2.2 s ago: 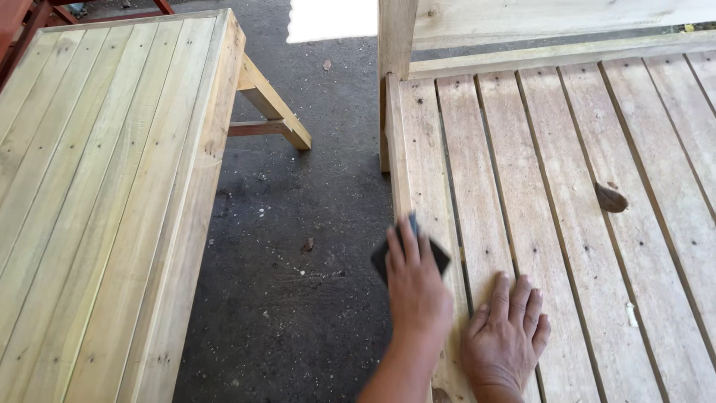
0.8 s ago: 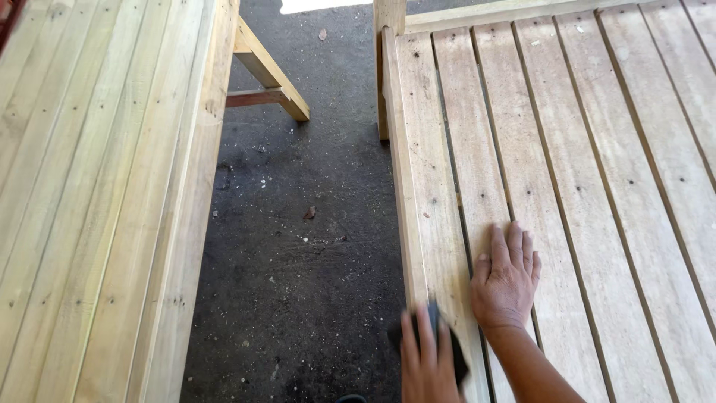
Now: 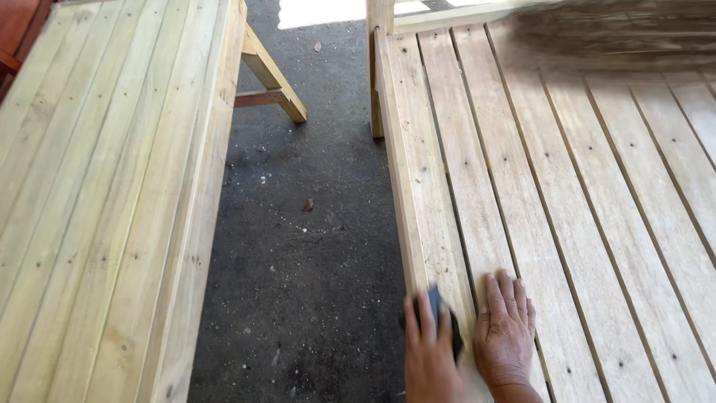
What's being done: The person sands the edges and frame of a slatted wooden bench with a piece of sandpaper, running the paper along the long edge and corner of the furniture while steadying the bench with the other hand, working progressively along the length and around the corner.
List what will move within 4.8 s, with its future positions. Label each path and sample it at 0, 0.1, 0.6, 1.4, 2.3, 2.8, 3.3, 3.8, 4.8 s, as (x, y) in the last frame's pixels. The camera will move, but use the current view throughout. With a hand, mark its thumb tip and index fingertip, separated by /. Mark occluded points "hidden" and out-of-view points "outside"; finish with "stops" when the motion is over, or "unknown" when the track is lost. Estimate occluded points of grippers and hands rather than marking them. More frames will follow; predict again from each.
dark sheet of sandpaper: (433, 320) (425, 275) (434, 345) (425, 286) (420, 302) (403, 268) (397, 252) (393, 240) (402, 208)
left hand: (452, 340)/(440, 295) (443, 307)/(433, 263) (459, 369)/(446, 320) (456, 319)/(435, 274) (438, 306)/(416, 274) (409, 270)/(429, 270) (402, 253)/(400, 243) (401, 239)/(422, 247) (412, 209)/(397, 185)
right hand: (486, 304)/(492, 272) (485, 312)/(489, 279) (493, 336)/(487, 303) (492, 325)/(486, 300) (457, 276)/(451, 257) (445, 276)/(448, 252) stops

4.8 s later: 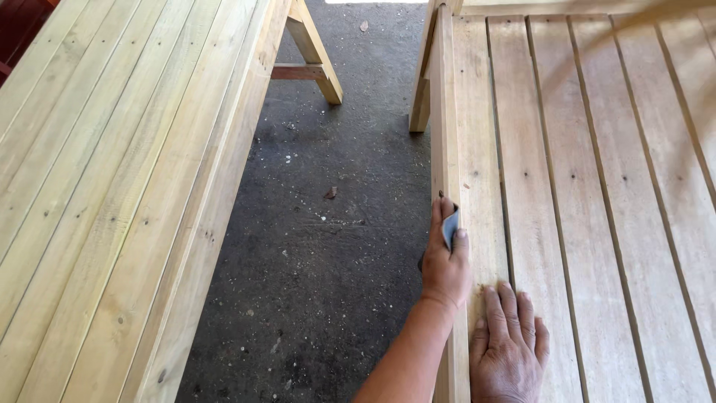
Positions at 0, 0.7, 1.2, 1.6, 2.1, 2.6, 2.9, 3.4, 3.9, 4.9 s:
dark sheet of sandpaper: (446, 228) (422, 363) (432, 386) (440, 380) outside outside (456, 362) (456, 366) (455, 385) outside
left hand: (460, 232)/(444, 200) (431, 341)/(449, 334) (443, 358)/(441, 331) (450, 358)/(442, 331) (442, 361)/(435, 331) (482, 392)/(461, 348) (490, 378)/(476, 332) (485, 391)/(478, 346) outside/(481, 378) outside
right hand: (483, 318)/(492, 288) (490, 302)/(487, 280) (455, 275)/(445, 261) (455, 276)/(444, 261) (453, 276)/(444, 257) (464, 294)/(448, 279) (503, 292)/(503, 267) (520, 335)/(519, 315) (526, 385)/(519, 361) outside/(507, 386)

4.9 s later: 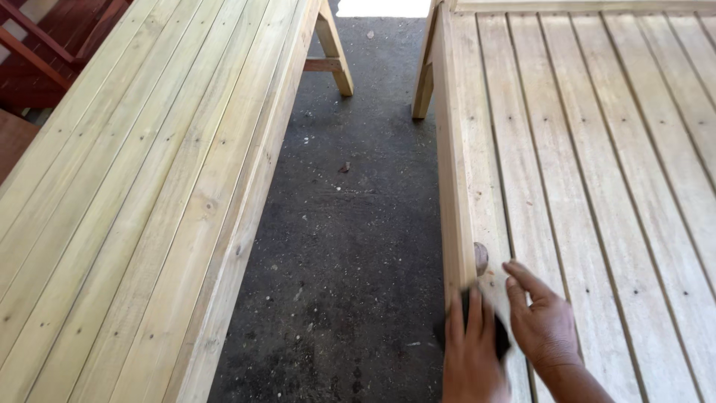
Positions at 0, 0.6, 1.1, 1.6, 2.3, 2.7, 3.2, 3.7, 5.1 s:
dark sheet of sandpaper: (472, 325) (470, 290) (468, 275) (462, 272) (446, 310) (440, 287) (445, 315) (447, 333) (448, 296)
left hand: (494, 343)/(483, 306) (490, 323)/(467, 278) (491, 306)/(468, 261) (489, 287)/(463, 254) (452, 308)/(453, 298) (448, 289)/(459, 295) (452, 311)/(467, 311) (454, 324)/(470, 328) (459, 299)/(478, 313)
right hand: (507, 280)/(502, 268) (501, 268)/(497, 256) (515, 268)/(513, 258) (506, 261)/(497, 252) (473, 268)/(471, 244) (474, 268)/(472, 242) (475, 265)/(473, 238) (481, 281)/(483, 260) (490, 299)/(491, 309)

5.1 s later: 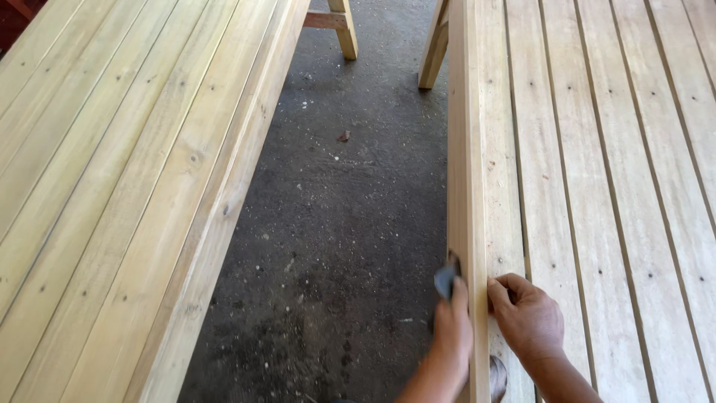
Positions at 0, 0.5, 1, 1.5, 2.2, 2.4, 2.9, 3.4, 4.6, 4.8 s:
dark sheet of sandpaper: (446, 279) (439, 240) (445, 199) (469, 284) (468, 354) outside outside outside outside (475, 374)
left hand: (458, 282)/(476, 297) (448, 247)/(469, 262) (453, 205)/(473, 227) (495, 298)/(479, 253) (503, 396)/(494, 342) outside outside outside outside/(499, 378) outside/(488, 350)
right hand: (493, 285)/(493, 295) (490, 270)/(495, 286) (486, 279)/(493, 294) (484, 377)/(476, 373) (534, 400)/(531, 399) (536, 391)/(536, 385) (541, 368)/(533, 364) (563, 367)/(553, 364) (531, 339)/(521, 339) (526, 339)/(516, 337)

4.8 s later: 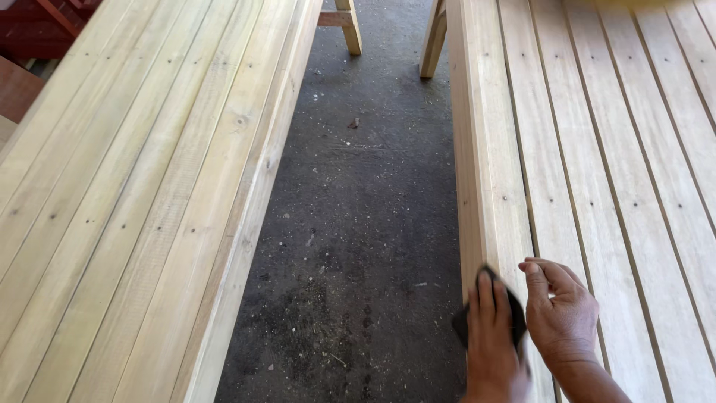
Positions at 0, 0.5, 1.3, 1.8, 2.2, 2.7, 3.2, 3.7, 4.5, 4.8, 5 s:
dark sheet of sandpaper: (489, 311) (475, 303) (469, 313) (459, 294) (464, 325) (460, 350) (457, 342) (457, 357) (457, 387) outside (452, 319)
left hand: (518, 334)/(499, 288) (504, 310)/(478, 279) (479, 314)/(479, 306) (467, 301)/(489, 317) (468, 319)/(472, 315) (464, 334)/(470, 329) (478, 349)/(478, 350) (472, 362)/(491, 375) (464, 367)/(473, 361) (470, 383)/(467, 360) (463, 330)/(477, 336)
right hand: (532, 263)/(523, 266) (522, 260)/(512, 258) (494, 272)/(499, 246) (489, 270)/(501, 247) (487, 270)/(497, 247) (487, 269)/(498, 245) (488, 271)/(498, 241) (485, 287)/(499, 250) (488, 309)/(501, 271) (501, 307)/(501, 274) (507, 307)/(503, 277)

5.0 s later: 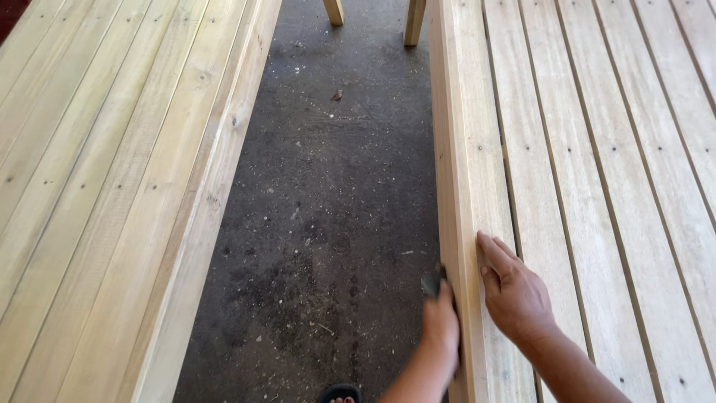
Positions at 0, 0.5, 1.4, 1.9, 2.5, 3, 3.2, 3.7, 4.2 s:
dark sheet of sandpaper: (434, 282) (437, 245) (451, 297) (461, 333) (473, 354) (465, 382) (460, 390) outside outside
left hand: (444, 291)/(459, 298) (447, 265)/(456, 269) unknown
right hand: (484, 262)/(481, 233) (514, 258)/(516, 230) (530, 247)/(539, 229) (531, 241)/(541, 233) (536, 252)/(541, 238) (553, 291)/(553, 276) (555, 314)/(553, 295) (547, 336)/(545, 313) (543, 378)/(537, 349)

